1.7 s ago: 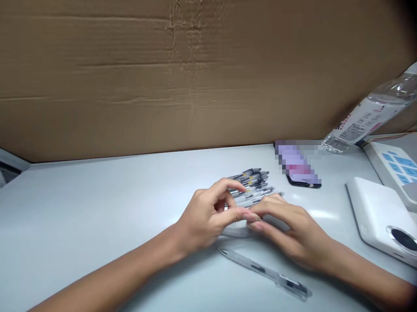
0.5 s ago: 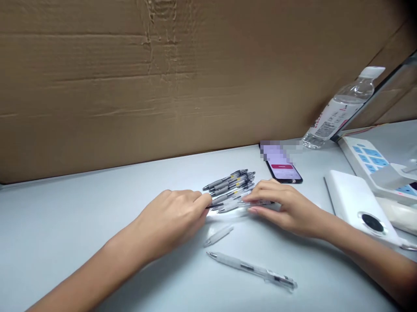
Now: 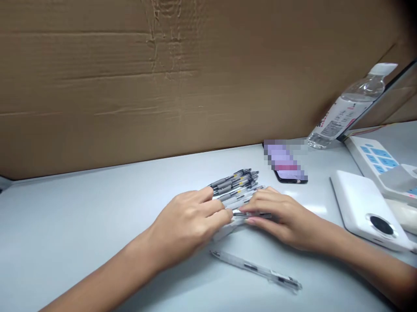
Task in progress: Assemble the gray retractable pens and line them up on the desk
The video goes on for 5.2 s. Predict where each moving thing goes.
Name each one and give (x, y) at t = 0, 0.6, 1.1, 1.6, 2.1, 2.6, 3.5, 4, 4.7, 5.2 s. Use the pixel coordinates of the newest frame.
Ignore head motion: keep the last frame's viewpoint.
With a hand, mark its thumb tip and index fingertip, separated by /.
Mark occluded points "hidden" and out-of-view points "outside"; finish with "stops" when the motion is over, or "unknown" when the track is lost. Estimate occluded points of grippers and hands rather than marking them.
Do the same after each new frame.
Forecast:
clear pen barrel with clicker: (262, 217) (271, 209) (268, 209) (267, 211) (268, 202) (269, 202) (267, 207) (245, 223) (254, 211) (256, 211)
frosted pen grip section: (223, 233) (223, 233) (223, 233) (223, 233) (222, 230) (196, 203) (201, 207) (227, 225) (234, 209) (233, 209)
black ink refill: (240, 214) (235, 202) (235, 205) (237, 208) (242, 198) (243, 199) (240, 204) hidden hidden hidden
left hand: (225, 215)/(222, 222) (200, 219)/(199, 227) (199, 203)/(205, 205) (215, 209)/(221, 213) (221, 231)/(214, 235) (195, 205)/(197, 207) (205, 212)/(215, 208) (231, 224)/(236, 232) (228, 202)/(213, 234) (232, 221)/(232, 209)
right hand: (249, 222)/(238, 215) (254, 213)/(247, 209) (253, 214)/(245, 211) (252, 215)/(241, 211) (256, 208)/(250, 205) (257, 206)/(251, 203) (255, 210)/(248, 209) (258, 223)/(245, 227) (262, 214)/(251, 211) (265, 213)/(247, 212)

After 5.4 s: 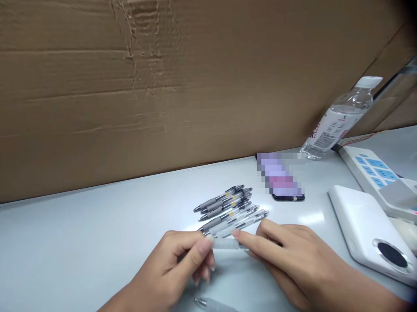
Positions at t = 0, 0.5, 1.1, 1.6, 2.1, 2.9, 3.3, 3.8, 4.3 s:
light gray retractable pen: (218, 306) (218, 306) (218, 306) outside (257, 307) stops
clear pen barrel with clicker: (248, 247) (253, 266) (248, 267) (258, 258) (263, 267) (257, 263) (251, 258) (240, 257) (239, 252)
frosted pen grip section: (223, 244) (229, 267) (225, 270) (229, 265) (219, 260) (218, 264) (221, 259) (222, 260) (221, 254)
left hand: (213, 240)/(208, 280) (206, 279)/(232, 268) (215, 274)/(218, 282) (228, 310)/outside (209, 258)/(211, 269) (215, 265)/(216, 273) (218, 262)/(216, 273) (218, 255)/(213, 287) (215, 250)/(208, 279)
right hand: (267, 249)/(236, 240) (256, 261)/(244, 275) (250, 266)/(233, 270) (250, 261)/(251, 264) (252, 245)/(248, 259) (252, 271)/(239, 255) (256, 252)/(251, 262) (253, 255)/(249, 268) (249, 259)/(230, 254)

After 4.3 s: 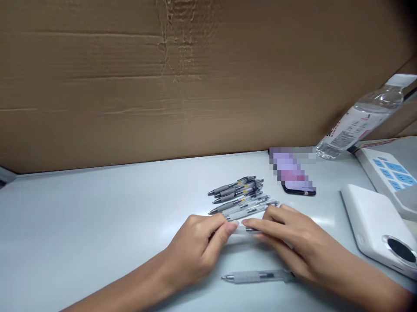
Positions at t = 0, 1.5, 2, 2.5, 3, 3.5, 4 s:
clear pen barrel with clicker: (253, 229) (280, 240) (289, 235) (303, 226) (282, 233) (275, 228) (260, 230)
frosted pen grip section: (237, 228) hidden hidden (229, 230) (231, 243) (226, 235) (235, 234)
black ink refill: hidden (265, 243) (265, 237) (258, 256) (258, 256) (252, 248) (248, 244)
left hand: (232, 223)/(223, 247) (240, 257)/(254, 248) (239, 252)/(252, 238) (239, 250)/(243, 247) (236, 245)/(238, 241) (228, 240)/(227, 236) (231, 232)/(236, 239)
right hand: (261, 235)/(243, 231) (313, 245)/(270, 236) (294, 245)/(268, 230) (293, 234)/(289, 232) (282, 238)/(271, 237) (273, 236)/(267, 235) (266, 233)/(248, 229)

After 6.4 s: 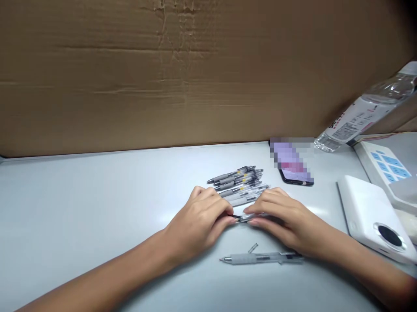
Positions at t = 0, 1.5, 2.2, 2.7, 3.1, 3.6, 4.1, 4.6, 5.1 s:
clear pen barrel with clicker: (254, 218) (267, 220) (265, 204) (267, 205) (271, 203) (272, 208) (275, 194) (283, 197) (276, 201)
black ink refill: (236, 217) (248, 226) (221, 184) (217, 181) (219, 184) (238, 198) (251, 185) (259, 191) (248, 198)
small metal spring: (253, 248) (253, 248) (253, 248) (253, 248) (253, 248) (253, 248) (253, 248) (240, 224) (229, 201)
left hand: (234, 219)/(231, 220) (238, 234)/(207, 225) (215, 182)/(221, 193) (210, 180)/(216, 194) (211, 182)/(217, 194) (230, 199)/(232, 211) (239, 228)/(245, 225) (230, 218)/(234, 224) (220, 200)/(226, 204)
right hand: (254, 222)/(245, 217) (270, 225)/(274, 231) (258, 220)/(247, 204) (264, 217)/(245, 189) (267, 208)/(246, 187) (264, 213)/(247, 194) (268, 197)/(263, 195) (276, 198)/(253, 187) (280, 203)/(251, 194)

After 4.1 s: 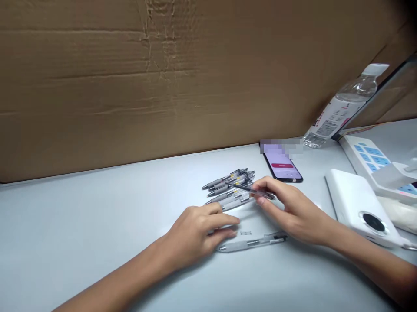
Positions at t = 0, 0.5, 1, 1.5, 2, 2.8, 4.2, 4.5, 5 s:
clear pen barrel with clicker: (264, 194) (271, 196) (265, 201) (265, 203) (260, 208) (255, 220) (235, 236) (232, 238) (234, 225)
frosted pen grip section: hidden hidden hidden hidden hidden hidden (203, 243) (211, 244) (221, 225)
black ink refill: (242, 187) (249, 193) (241, 201) (239, 202) (233, 209) (231, 219) hidden hidden hidden
small metal spring: (246, 232) (234, 219) (222, 205) (224, 206) (219, 211) (219, 221) hidden hidden hidden
left hand: (234, 230)/(240, 226) (225, 222)/(230, 227) (214, 205)/(220, 208) (216, 208)/(223, 210) (223, 217)/(223, 198) (234, 232)/(229, 206) (192, 204)/(217, 188) (208, 214)/(219, 193) (214, 213)/(220, 214)
right hand: (258, 197)/(254, 197) (265, 198)/(244, 189) (270, 202)/(243, 196) (268, 204)/(243, 197) (262, 212)/(236, 205) (267, 221)/(231, 215) (237, 242)/(236, 246) (236, 242)/(236, 244) (240, 231)/(233, 227)

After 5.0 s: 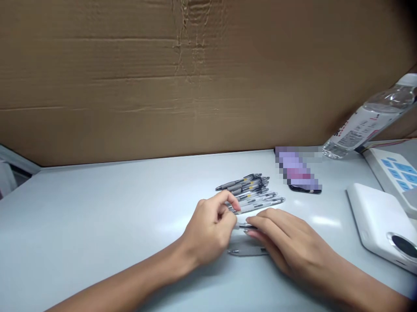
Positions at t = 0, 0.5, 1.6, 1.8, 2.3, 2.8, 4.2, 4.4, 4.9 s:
clear pen barrel with clicker: (250, 227) (261, 225) (279, 228) (280, 236) (272, 247) stops
frosted pen grip section: (237, 225) (240, 224) (254, 226) (257, 235) (250, 242) (242, 248) stops
light gray retractable pen: (259, 205) (259, 205) (259, 205) (259, 205) (259, 205) (264, 219) (258, 219) stops
left hand: (229, 213)/(235, 215) (249, 226)/(251, 205) (245, 226)/(242, 233) (247, 236)/(241, 239) (248, 259)/(241, 254) (248, 227)/(247, 218) (244, 217)/(235, 237) (245, 227)/(245, 224) (238, 209)/(223, 237)
right hand: (256, 234)/(248, 229) (264, 230)/(257, 226) (276, 228)/(270, 235) (273, 231)/(281, 251) (269, 228)/(264, 222) (272, 221)/(270, 223) (266, 226)/(257, 218) (267, 226)/(257, 223) (272, 222)/(259, 216)

